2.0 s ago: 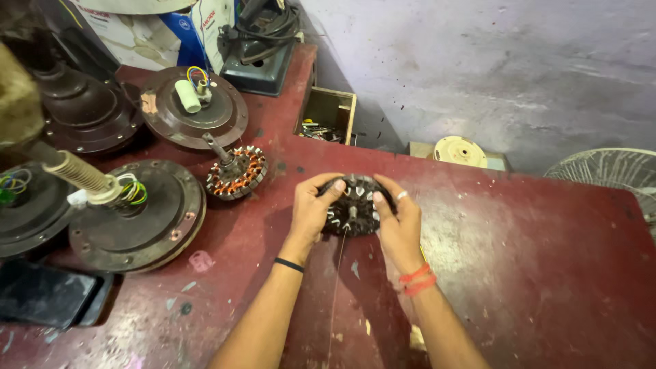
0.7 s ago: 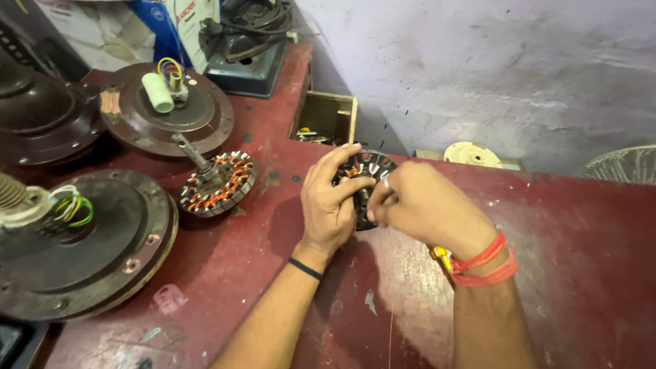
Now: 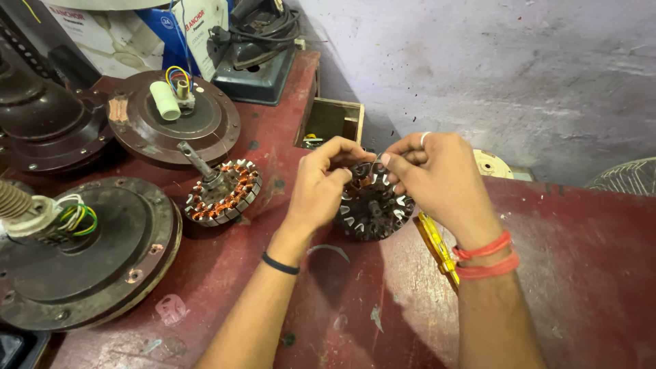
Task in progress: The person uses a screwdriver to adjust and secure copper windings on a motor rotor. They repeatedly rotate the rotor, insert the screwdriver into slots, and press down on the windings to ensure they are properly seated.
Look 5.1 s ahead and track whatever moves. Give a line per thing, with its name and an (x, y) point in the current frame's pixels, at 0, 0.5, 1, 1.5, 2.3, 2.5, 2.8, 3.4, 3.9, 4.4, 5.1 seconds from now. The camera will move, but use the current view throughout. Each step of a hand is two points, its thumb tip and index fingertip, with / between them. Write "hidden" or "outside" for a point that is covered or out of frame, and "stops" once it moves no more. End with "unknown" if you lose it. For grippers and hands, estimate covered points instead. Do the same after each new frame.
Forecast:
thin copper wire strand: (386, 301) (377, 276) (378, 272) (377, 284) (380, 285) (379, 284) (378, 284) hidden hidden hidden (328, 271)
left hand: (345, 174)/(361, 160) (348, 179)/(374, 161) (349, 183)/(373, 150) (357, 167)/(366, 161) (353, 170)/(359, 180) (354, 170)/(360, 182) (355, 172)/(361, 187) (362, 180)/(368, 185) (361, 181)/(370, 164) (370, 187)/(368, 168) (360, 174)/(372, 169)
right hand: (388, 160)/(388, 161) (385, 152)/(387, 157) (381, 175)/(382, 169) (384, 183)/(387, 181) (386, 187)/(384, 189) (384, 188)/(387, 185) (383, 186)/(384, 183) (384, 202)/(388, 206) (388, 225)/(385, 232) (329, 272)/(324, 271) (353, 199)/(378, 216)

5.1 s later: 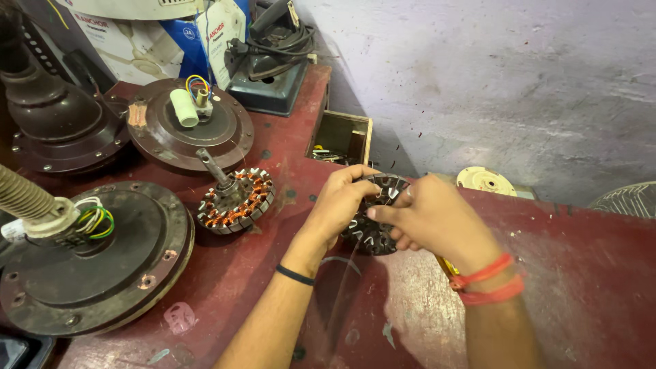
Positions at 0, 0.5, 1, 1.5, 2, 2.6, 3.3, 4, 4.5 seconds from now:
left hand: (376, 186)/(387, 181) (389, 193)/(385, 178) (374, 207)/(390, 205) (366, 200)/(391, 182) (378, 205)/(390, 203) (390, 186)/(391, 180) (385, 175)/(385, 165) (377, 177)/(380, 165) (377, 184)/(376, 166)
right hand: (371, 210)/(394, 228) (393, 232)/(385, 243) (352, 315)/(353, 315) (384, 203)/(407, 222) (443, 189)/(435, 203) (407, 182)/(425, 161) (412, 175)/(407, 175) (412, 192)/(411, 191) (407, 178)/(407, 176)

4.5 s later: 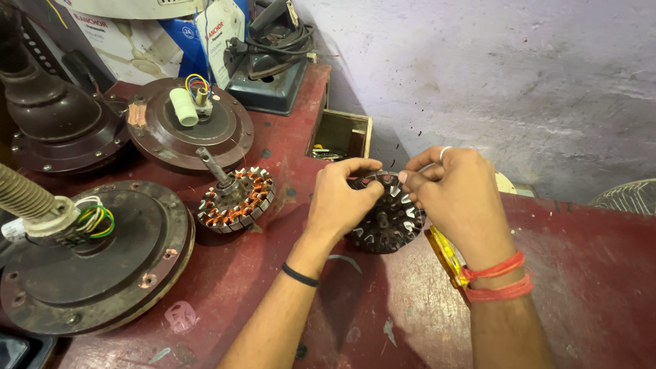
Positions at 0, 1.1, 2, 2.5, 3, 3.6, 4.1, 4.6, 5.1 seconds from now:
thin copper wire strand: hidden (381, 349) (381, 334) hidden hidden (375, 310) (374, 315) (380, 314) (379, 312)
left hand: (377, 183)/(376, 165) (376, 185)/(384, 166) (382, 176)/(382, 169) (377, 187)/(384, 177) (369, 187)/(388, 173) (378, 195)/(388, 172) (376, 181)/(382, 172) (379, 188)/(391, 185) (375, 191)/(393, 178)
right hand: (407, 176)/(407, 175) (433, 190)/(422, 192) (410, 191)/(412, 199) (412, 190)/(414, 198) (406, 194)/(409, 201) (404, 201)/(411, 211) (399, 199)/(405, 206) (400, 197)/(404, 205) (408, 202)/(408, 209)

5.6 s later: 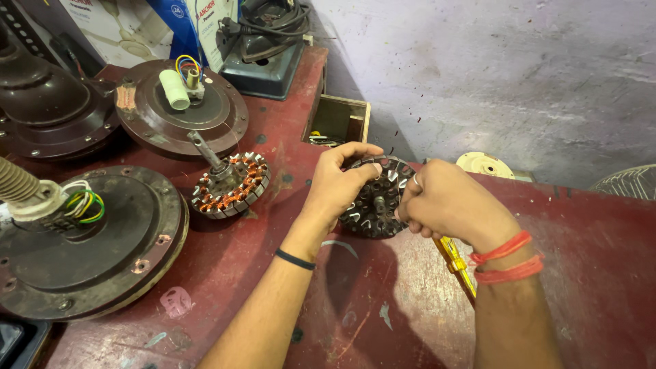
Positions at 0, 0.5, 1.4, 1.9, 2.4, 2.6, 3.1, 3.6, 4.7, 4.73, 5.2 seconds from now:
thin copper wire strand: (367, 313) (386, 303) (381, 310) hidden hidden hidden hidden hidden (383, 251) (383, 251) (377, 254)
left hand: (377, 170)/(382, 154) (366, 166)/(387, 158) (364, 151)/(384, 168) (370, 157)/(382, 169) (370, 157)/(379, 164) (383, 176)/(384, 157) (382, 182)/(377, 147) (315, 188)/(295, 143) (190, 265)/(158, 236) (224, 235)/(199, 205) (385, 172)/(380, 155)
right hand: (403, 208)/(408, 221) (408, 177)/(406, 178) (415, 171)/(411, 176) (399, 208)/(397, 217) (411, 236)/(405, 250) (404, 243)/(400, 252) (401, 196)/(409, 178) (394, 176)/(397, 154) (401, 167)/(397, 145) (401, 165)/(399, 148) (395, 190)/(402, 186)

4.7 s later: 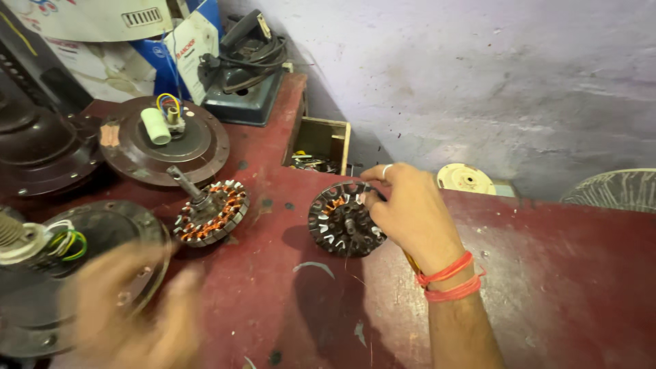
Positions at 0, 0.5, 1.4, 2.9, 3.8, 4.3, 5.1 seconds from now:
thin copper wire strand: (354, 275) (349, 278) (341, 283) (371, 306) (370, 334) (368, 330) (368, 340)
left hand: (193, 273)/(167, 248) (356, 195)/(352, 179) (341, 203)/(359, 176) (335, 210)/(354, 180) (342, 197)/(351, 185) (334, 194)/(346, 175) (335, 200)/(341, 209)
right hand: (367, 191)/(366, 174) (366, 213)/(374, 208) (359, 215)/(381, 232) (367, 175)/(368, 176) (379, 195)/(378, 193) (380, 194)/(377, 194) (380, 202)/(376, 205)

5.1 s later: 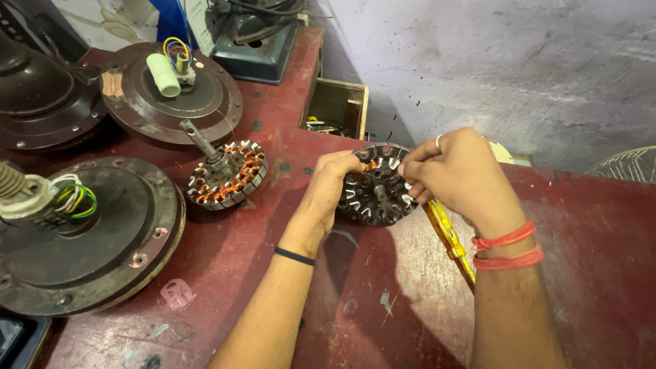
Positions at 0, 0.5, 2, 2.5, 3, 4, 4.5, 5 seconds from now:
thin copper wire strand: (391, 305) (411, 322) hidden hidden (389, 286) (372, 283) (374, 287) (373, 292)
left hand: (359, 163)/(364, 173) (379, 162)/(387, 160) (384, 166)/(379, 144) (389, 178)/(381, 134) (369, 172)/(394, 139) (379, 169)/(391, 129) (374, 170)/(390, 136) (378, 161)/(381, 137)
right hand: (409, 166)/(405, 169) (397, 207)/(402, 216) (398, 205)/(398, 210) (407, 194)/(399, 194) (406, 132)/(411, 140) (394, 168)/(393, 161) (397, 160)/(398, 157) (392, 168)/(395, 157)

